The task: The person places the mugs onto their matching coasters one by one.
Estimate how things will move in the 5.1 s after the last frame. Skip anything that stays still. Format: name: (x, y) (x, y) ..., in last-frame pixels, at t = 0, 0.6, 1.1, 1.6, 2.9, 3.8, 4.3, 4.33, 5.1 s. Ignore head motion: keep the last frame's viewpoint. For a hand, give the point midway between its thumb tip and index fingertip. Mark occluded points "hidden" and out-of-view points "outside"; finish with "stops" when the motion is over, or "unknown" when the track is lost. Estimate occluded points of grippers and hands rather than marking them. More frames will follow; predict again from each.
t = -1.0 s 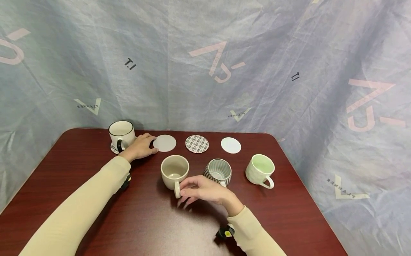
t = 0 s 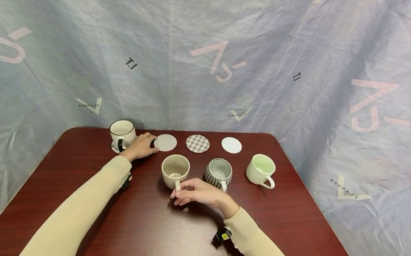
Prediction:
beige mug: (175, 172) (176, 172) (176, 171) (175, 171) (175, 168) (175, 161) (175, 155) (175, 154) (171, 144)
right hand: (174, 197) (173, 197) (174, 196) (174, 194) (178, 185) (176, 180) (176, 173) (175, 172) (170, 162)

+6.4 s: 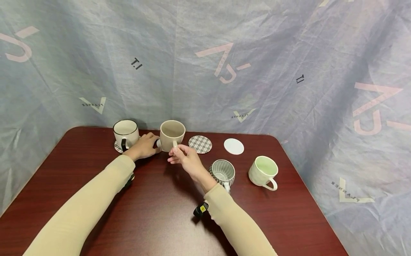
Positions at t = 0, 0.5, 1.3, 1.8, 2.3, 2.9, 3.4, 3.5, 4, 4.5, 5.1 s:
right hand: (171, 151) (170, 149) (169, 146) (168, 145) (167, 144) (167, 144) (166, 145) (166, 145) (165, 145) stops

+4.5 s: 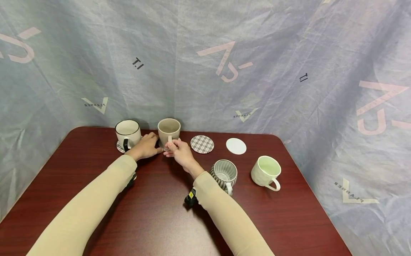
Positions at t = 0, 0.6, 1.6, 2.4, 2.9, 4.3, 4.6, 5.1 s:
left hand: (161, 143) (161, 143) (161, 144) (159, 145) (157, 146) (184, 148) (188, 147) (193, 147)
right hand: (166, 145) (164, 145) (171, 142) (192, 142) (211, 149) (243, 166) (245, 169) (246, 171)

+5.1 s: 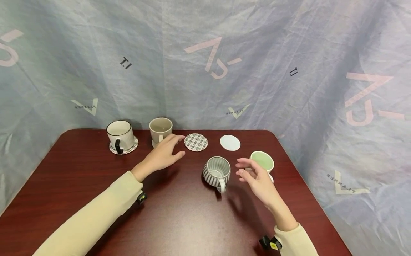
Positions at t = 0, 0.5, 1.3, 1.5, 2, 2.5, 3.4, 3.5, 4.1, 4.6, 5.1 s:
right hand: (238, 167) (239, 169) (237, 172) (237, 172) (236, 174) (235, 176) (234, 179) (234, 179) (233, 180) (232, 181) (229, 185)

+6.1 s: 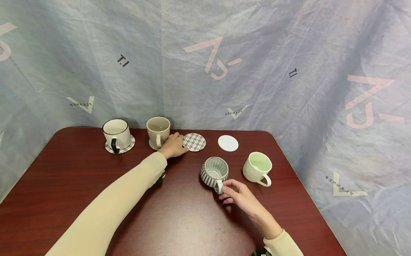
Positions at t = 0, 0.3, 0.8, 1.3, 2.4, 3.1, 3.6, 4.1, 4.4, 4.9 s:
gray and white striped mug: (215, 172) (215, 172) (215, 172) (215, 172) (215, 172) (214, 172) (214, 171) (214, 168) (213, 163) (212, 158)
right hand: (222, 189) (221, 189) (219, 189) (217, 189) (216, 189) (215, 188) (216, 187) (218, 183) (217, 178) (217, 173)

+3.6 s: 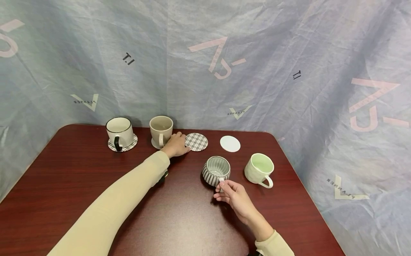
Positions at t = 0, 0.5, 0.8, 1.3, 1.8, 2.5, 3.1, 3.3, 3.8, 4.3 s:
gray and white striped mug: (216, 171) (216, 167) (216, 163) (215, 157) (213, 153) (212, 146) (210, 142) (209, 142) (207, 139) (204, 138)
right hand: (218, 186) (220, 183) (220, 178) (219, 172) (217, 168) (214, 160) (212, 155) (211, 154) (208, 151) (206, 148)

